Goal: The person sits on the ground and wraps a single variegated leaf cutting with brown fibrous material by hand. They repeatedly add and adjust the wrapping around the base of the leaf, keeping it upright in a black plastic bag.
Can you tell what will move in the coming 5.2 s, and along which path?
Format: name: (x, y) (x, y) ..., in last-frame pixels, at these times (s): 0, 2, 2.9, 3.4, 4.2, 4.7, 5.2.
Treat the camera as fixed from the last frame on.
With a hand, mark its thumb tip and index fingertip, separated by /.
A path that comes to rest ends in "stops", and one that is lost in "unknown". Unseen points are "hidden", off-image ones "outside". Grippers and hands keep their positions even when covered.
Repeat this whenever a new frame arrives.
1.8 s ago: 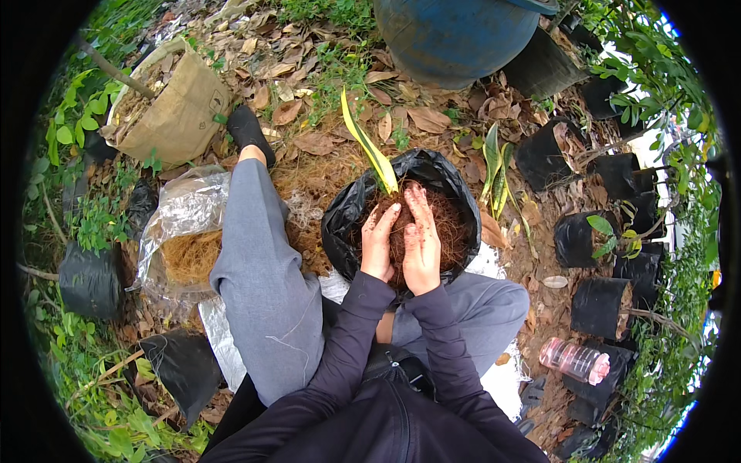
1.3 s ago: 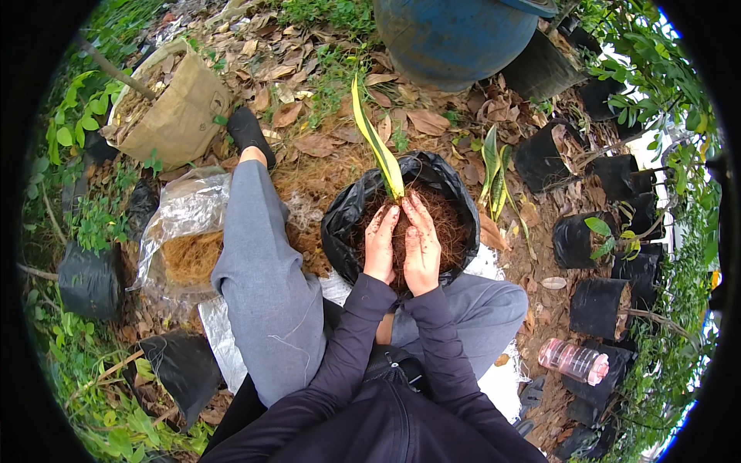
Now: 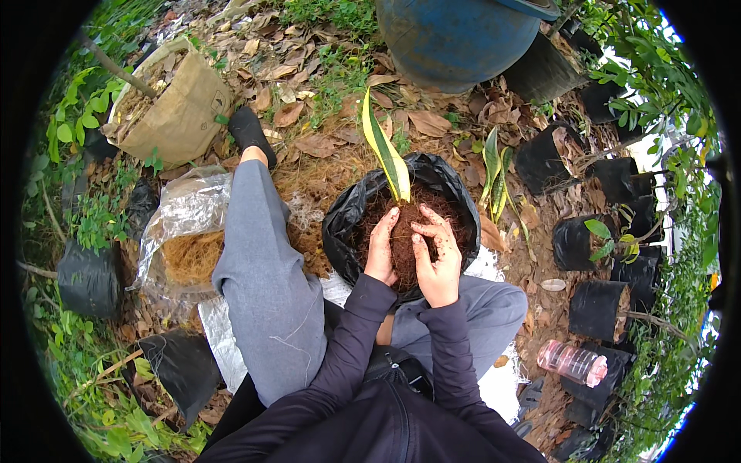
left hand: (390, 213)/(405, 206) (389, 220)/(414, 213) (372, 210)/(390, 202) (392, 217)/(379, 193) (380, 215)/(395, 201) (376, 218)/(394, 201) (372, 217)/(391, 201)
right hand: (419, 238)/(418, 225) (447, 210)/(453, 186) (395, 240)/(399, 216) (437, 228)/(417, 208) (427, 230)/(425, 198) (414, 228)/(407, 206) (400, 220)/(397, 198)

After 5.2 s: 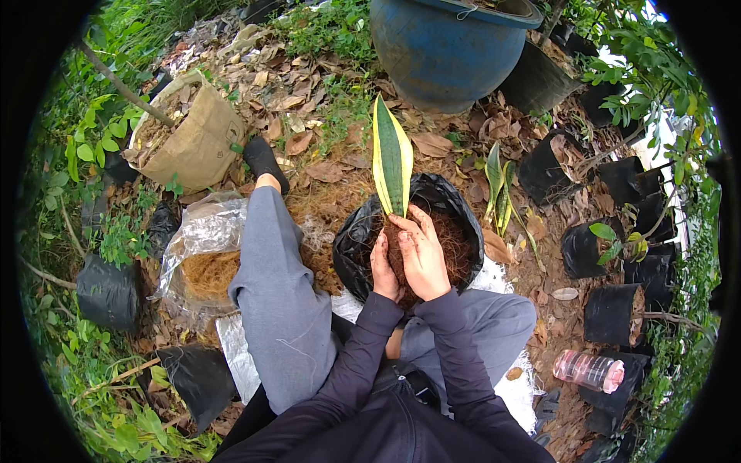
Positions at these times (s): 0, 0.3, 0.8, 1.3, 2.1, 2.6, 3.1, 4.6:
variegated leaf cutting with brown fiber ball: (396, 216) (421, 220) (429, 215) (417, 216) (371, 217) (391, 222) (397, 223) (410, 223)
left hand: (378, 235)/(395, 220) (400, 235)/(409, 215) (441, 251)/(438, 222) (413, 237)/(406, 209) (347, 223)/(377, 211) (364, 229)/(398, 218) (373, 230)/(402, 223) (385, 236)/(401, 228)
right hand: (400, 235)/(398, 216) (451, 236)/(427, 211) (450, 239)/(435, 221) (430, 239)/(432, 213) (404, 281)/(400, 266) (400, 298)/(400, 284) (425, 268)/(427, 256) (402, 254)/(400, 238)

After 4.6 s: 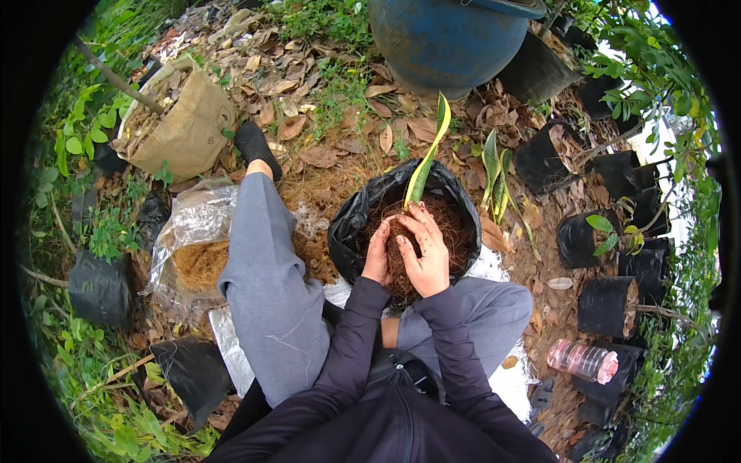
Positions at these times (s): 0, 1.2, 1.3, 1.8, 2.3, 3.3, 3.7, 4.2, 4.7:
variegated leaf cutting with brown fiber ball: (408, 210) (406, 210) (405, 209) (390, 209) (406, 210) (399, 203) (378, 205) (387, 206) (390, 208)
left hand: (382, 223)/(398, 215) (385, 224)/(397, 214) (381, 222)/(396, 213) (371, 221)/(389, 212) (391, 225)/(400, 216) (381, 220)/(393, 211) (348, 212)/(382, 203) (356, 214)/(398, 207) (362, 217)/(395, 208)
right hand: (400, 242)/(398, 225) (397, 236)/(401, 209) (399, 236)/(406, 206) (401, 248)/(402, 221) (412, 237)/(412, 226) (395, 232)/(394, 204) (399, 277)/(397, 262) (385, 288)/(384, 284) (436, 237)/(436, 222)

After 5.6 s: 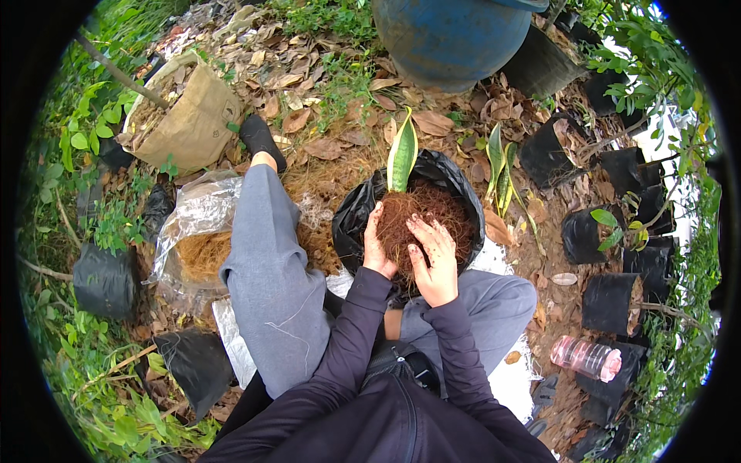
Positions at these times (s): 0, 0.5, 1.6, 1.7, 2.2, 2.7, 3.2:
left hand: (372, 207)/(391, 198) (379, 206)/(395, 198) (389, 210)/(398, 200) (383, 209)/(396, 198) (353, 204)/(402, 200) (356, 205)/(407, 196) (365, 211)/(409, 196)
right hand: (412, 247)/(411, 223) (411, 241)/(405, 226) (394, 235)/(412, 197) (388, 242)/(400, 202) (391, 275)/(385, 256) (400, 281)/(401, 283) (418, 234)/(413, 215)

